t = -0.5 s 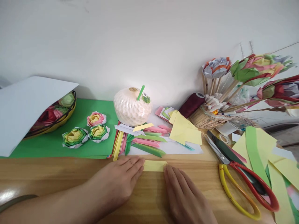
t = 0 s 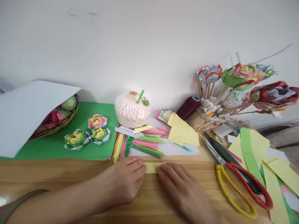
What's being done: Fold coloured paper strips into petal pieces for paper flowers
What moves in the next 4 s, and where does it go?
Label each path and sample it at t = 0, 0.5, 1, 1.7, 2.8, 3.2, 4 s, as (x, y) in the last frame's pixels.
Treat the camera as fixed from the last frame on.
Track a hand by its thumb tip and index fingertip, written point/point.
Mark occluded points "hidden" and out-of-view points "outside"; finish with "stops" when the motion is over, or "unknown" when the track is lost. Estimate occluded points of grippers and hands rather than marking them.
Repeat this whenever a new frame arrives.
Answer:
narrow folded yellow paper strip: (152, 167) (152, 168) (153, 169) (149, 176) (154, 184) (155, 182) (156, 178)
left hand: (143, 177)/(145, 175) (143, 167)/(143, 173) (142, 165)/(141, 169) (149, 176)/(147, 178) (155, 183)/(147, 188) (156, 188)/(145, 196) (148, 174)/(141, 181)
right hand: (166, 179)/(157, 173) (161, 172)/(157, 175) (160, 169)/(159, 171) (157, 178)/(158, 186) (158, 184)/(160, 196) (156, 192)/(160, 202) (173, 178)/(172, 187)

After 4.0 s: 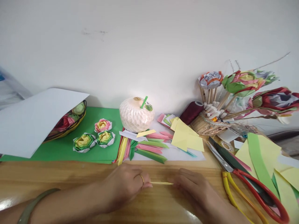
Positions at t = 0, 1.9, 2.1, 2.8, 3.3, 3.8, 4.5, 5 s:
narrow folded yellow paper strip: (160, 183) (123, 146) (123, 147) hidden hidden hidden hidden hidden
yellow paper rectangle: (185, 139) (185, 139) (185, 139) (184, 140) (189, 139) (161, 186) (155, 180) (154, 179)
left hand: (152, 179)/(144, 185) (111, 158)/(115, 165) (110, 162)/(113, 164) (114, 156)/(121, 155) (137, 168)/(142, 157) (149, 188)/(146, 194) (140, 181)/(142, 190) (137, 176)/(138, 185)
right hand: (176, 184)/(176, 193) (180, 163)/(175, 162) (170, 164)/(162, 160) (182, 146)/(177, 132) (189, 152)/(179, 145) (182, 194)/(175, 205) (173, 195)/(168, 196) (170, 176)/(172, 185)

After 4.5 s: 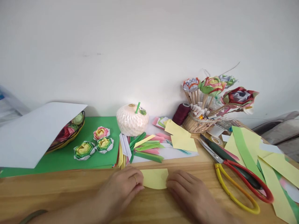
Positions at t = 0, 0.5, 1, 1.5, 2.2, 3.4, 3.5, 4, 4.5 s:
yellow paper rectangle: (155, 179) (154, 175) (153, 174) (153, 173) (153, 173) (151, 175) (151, 176) (144, 174) (145, 175)
left hand: (140, 180)/(143, 188) (137, 176)/(139, 184) (135, 175)/(137, 179) (135, 173)/(139, 177) (136, 172)/(138, 181) (128, 191)/(139, 182) (124, 190)/(135, 182) (120, 192)/(131, 180) (116, 190)/(130, 180)
right hand: (171, 188)/(167, 191) (168, 172)/(170, 181) (167, 174)/(165, 168) (168, 172)/(168, 173) (169, 171)/(169, 174) (180, 194)/(169, 180) (180, 194)/(169, 181) (153, 195)/(145, 178) (167, 186)/(162, 183)

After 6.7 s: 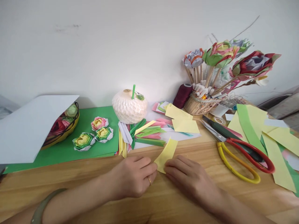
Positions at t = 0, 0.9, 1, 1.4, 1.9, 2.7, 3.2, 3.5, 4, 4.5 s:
yellow paper rectangle: (166, 156) (163, 152) (163, 151) (164, 151) (162, 158) (168, 175) (166, 175) (165, 174) (166, 175) (168, 176)
left hand: (156, 171)/(154, 174) (153, 177)/(157, 174) (154, 176)/(160, 170) (158, 175)/(160, 170) (150, 162)/(153, 156) (152, 163)/(157, 160) (151, 162)/(157, 157) (150, 163)/(156, 158) stops
right hand: (169, 173)/(165, 176) (167, 161)/(168, 168) (167, 161)/(167, 168) (166, 161)/(168, 166) (163, 177)/(157, 171) (164, 153)/(159, 155) (165, 159)/(159, 159) (166, 160)/(159, 160) (167, 163)/(163, 166) (170, 162)/(163, 162)

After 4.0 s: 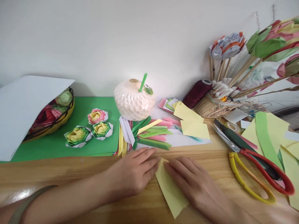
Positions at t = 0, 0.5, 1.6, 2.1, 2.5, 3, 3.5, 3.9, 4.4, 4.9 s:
yellow paper rectangle: (171, 188) (174, 188) (168, 169) (166, 167) (166, 165) (166, 165) (171, 170) (171, 178) (168, 186) (167, 187)
left hand: (154, 171)/(160, 164) (153, 169)/(159, 165) (157, 185)/(152, 187) (157, 187)/(152, 195) (155, 186)/(154, 191) (157, 187)/(155, 188) (154, 172)/(158, 166) (157, 173)/(158, 172) (158, 169)/(160, 167) (153, 170)/(160, 165)
right hand: (174, 174)/(167, 174) (177, 171)/(168, 170) (172, 185)/(169, 190) (169, 177)/(170, 187) (170, 174)/(171, 184) (169, 174)/(171, 182) (169, 196)/(159, 182) (171, 159)/(170, 161) (170, 163)/(162, 165) (171, 172)/(161, 167)

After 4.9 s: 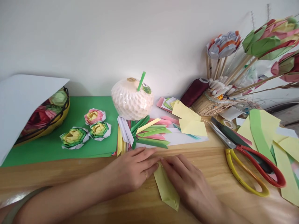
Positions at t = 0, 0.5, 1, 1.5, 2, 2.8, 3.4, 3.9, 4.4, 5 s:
yellow paper rectangle: (167, 185) (169, 182) (166, 165) (166, 163) (165, 161) (165, 160) (165, 160) (166, 162) (158, 179) (162, 164)
left hand: (153, 169)/(159, 164) (151, 171)/(158, 164) (155, 176)/(154, 177) (154, 167)/(155, 174) (153, 165)/(154, 172) (151, 161)/(151, 169) (155, 173)/(161, 170) (149, 172)/(153, 176) (152, 169)/(160, 161) (154, 169)/(157, 167)
right hand: (171, 170)/(161, 166) (187, 178)/(177, 178) (185, 178)/(178, 175) (180, 173)/(178, 173) (180, 166)/(179, 172) (178, 162)/(180, 170) (190, 176)/(174, 169) (192, 181)/(177, 173) outside/(147, 219) (175, 173)/(170, 167)

